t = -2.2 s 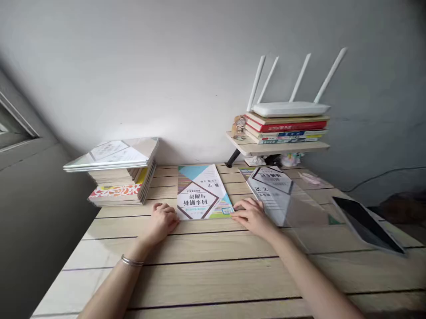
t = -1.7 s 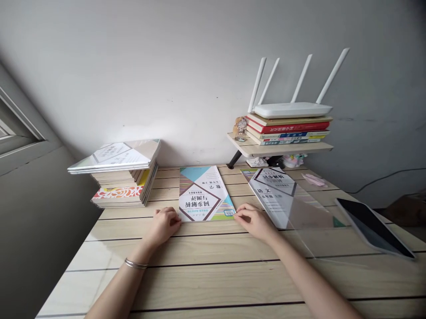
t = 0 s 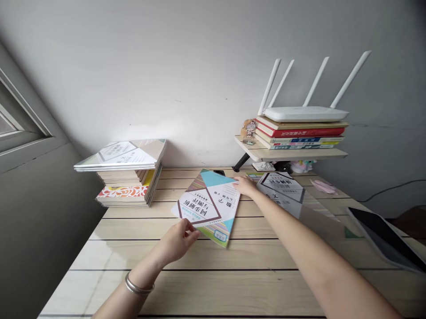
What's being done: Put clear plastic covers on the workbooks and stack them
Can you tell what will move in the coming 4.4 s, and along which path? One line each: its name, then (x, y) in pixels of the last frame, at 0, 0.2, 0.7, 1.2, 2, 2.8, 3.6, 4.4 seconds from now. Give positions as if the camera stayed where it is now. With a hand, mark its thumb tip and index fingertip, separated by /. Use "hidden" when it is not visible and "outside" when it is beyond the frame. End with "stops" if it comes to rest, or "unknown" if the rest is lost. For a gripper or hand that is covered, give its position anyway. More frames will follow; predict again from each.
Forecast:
blue and white math workbook: (210, 204) (210, 200) (214, 193) (214, 193) (213, 192) (213, 192) (212, 193) (211, 203)
left hand: (196, 232)/(192, 233) (185, 213)/(183, 216) (180, 197)/(182, 194) (202, 212)/(204, 213) (181, 210)/(181, 213) (177, 208)/(177, 212) (219, 227)/(215, 210) (186, 202)/(185, 199)
right hand: (234, 183)/(234, 178) (239, 190)/(240, 186) (245, 206)/(248, 199) (212, 211)/(210, 208) (241, 212)/(241, 214) (251, 213)/(247, 214) (225, 182)/(223, 174) (231, 207)/(239, 210)

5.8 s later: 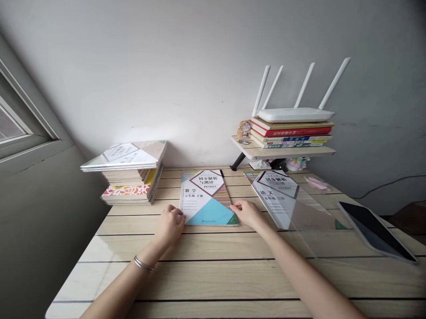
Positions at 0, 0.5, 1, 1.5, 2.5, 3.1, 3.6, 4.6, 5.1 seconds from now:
blue and white math workbook: (207, 197) (206, 197) (208, 195) (209, 198) (213, 222) (228, 206) (143, 144) (129, 156) (128, 155)
left hand: (183, 216)/(183, 217) (184, 208)/(182, 209) (184, 202)/(181, 205) (187, 206)/(183, 208) (176, 205)/(172, 209) (174, 183)/(176, 184) (96, 154)/(94, 146) (92, 164)/(93, 166) (93, 167)/(95, 166)
right hand: (231, 207)/(232, 211) (230, 211)/(230, 209) (230, 206)/(228, 203) (228, 208)/(227, 209) (251, 212)/(245, 219) (265, 230)/(263, 215) (170, 149)/(172, 147) (153, 160)/(161, 155) (154, 162)/(152, 163)

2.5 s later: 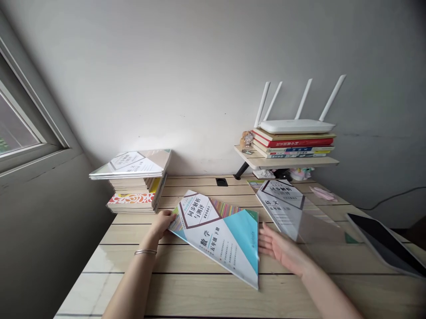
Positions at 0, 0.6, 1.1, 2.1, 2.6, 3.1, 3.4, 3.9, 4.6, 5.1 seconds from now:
blue and white math workbook: (218, 232) (234, 216) (151, 153) (136, 164) (135, 163) stops
clear plastic book cover: (328, 237) (328, 237) (328, 237) (328, 237) (328, 237) (328, 237) (328, 237) (328, 237) (329, 222) (340, 229)
left hand: (181, 214)/(176, 218) (180, 192)/(182, 193) (105, 163)/(104, 155) (100, 172)/(101, 174) (101, 175)/(102, 173) (99, 174)/(98, 170) (103, 179)/(99, 173) (100, 179)/(99, 173) (199, 233)/(200, 222) (203, 233)/(202, 221)
right hand: (257, 223)/(252, 229) (272, 242)/(270, 227) (177, 159)/(178, 156) (158, 168)/(166, 163) (160, 170)/(158, 171) (159, 174)/(162, 164) (160, 178)/(159, 171) (160, 178)/(159, 168) (268, 226)/(265, 212) (288, 225)/(278, 218)

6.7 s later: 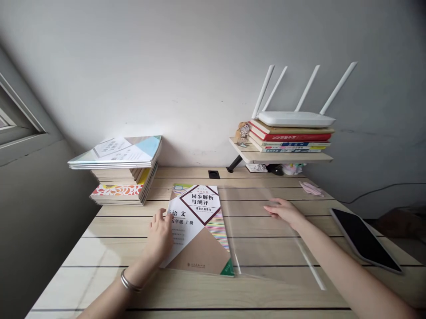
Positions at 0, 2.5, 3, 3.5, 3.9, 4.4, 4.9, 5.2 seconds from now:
brown and white Chinese workbook: (198, 227) (193, 224) (195, 224) (197, 225) (197, 225) (196, 224) (195, 223) (198, 197)
clear plastic book cover: (261, 230) (340, 229) (303, 234) (295, 230) (218, 260) (209, 275) (197, 265) (199, 247)
left hand: (167, 226)/(175, 220) (244, 224)/(237, 209) (237, 224)/(233, 213) (233, 223)/(241, 208) (145, 262)/(157, 242) (224, 303)/(224, 258) (214, 284)/(221, 261) (215, 288)/(220, 261)
right hand: (264, 207)/(268, 199) (387, 241)/(369, 231) (380, 247)/(362, 236) (356, 241)/(347, 237) (281, 256)/(279, 256) (214, 191)/(217, 190) (203, 192)/(204, 191) (209, 167)/(210, 166)

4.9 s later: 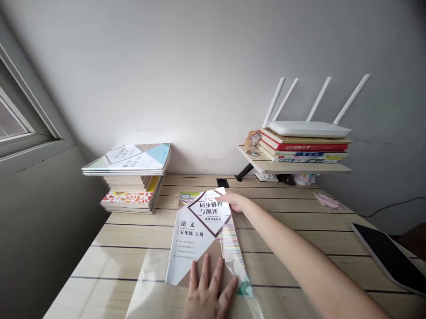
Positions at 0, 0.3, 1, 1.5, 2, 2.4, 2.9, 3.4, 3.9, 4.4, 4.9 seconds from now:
brown and white Chinese workbook: (206, 235) (210, 206) (350, 183) (277, 258) (268, 245) (266, 246) (265, 244) (267, 246) (270, 248) (267, 250) (266, 250)
clear plastic book cover: (216, 284) (217, 263) (222, 263) (222, 270) (224, 251) (223, 249) (225, 250) (228, 251) (230, 254) (227, 252) (224, 251)
left hand: (229, 305)/(237, 279) (231, 311)/(236, 279) (241, 281)/(233, 245) (242, 270)/(243, 235) (219, 249)/(224, 231) (238, 267)/(226, 231) unknown
right hand: (213, 201)/(213, 200) (219, 175)/(220, 174) (373, 110)/(364, 101) (263, 207)/(262, 207) (256, 203)/(257, 202) (254, 203)/(256, 203) (259, 205)/(257, 206) stops

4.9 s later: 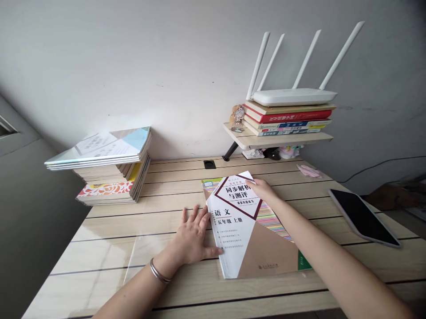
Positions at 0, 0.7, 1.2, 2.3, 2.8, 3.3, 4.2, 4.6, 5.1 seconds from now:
brown and white Chinese workbook: (248, 223) (246, 224) (247, 224) (233, 229) (232, 231) (240, 229) stops
clear plastic book cover: (205, 230) (206, 232) (205, 233) (148, 267) (148, 267) (164, 258) (167, 249) stops
left hand: (223, 255)/(213, 213) (220, 251)/(212, 214) (219, 248)/(211, 213) (181, 211)/(178, 204) (182, 227)/(177, 221) (176, 223)/(171, 213) (164, 217)/(170, 208) (164, 218)/(172, 216) (169, 218)/(174, 220)
right hand: (245, 182)/(244, 185) (272, 202)/(268, 202) (271, 214)/(266, 213) (198, 228)/(191, 222) (178, 175)/(184, 178) (185, 187)/(187, 188) stops

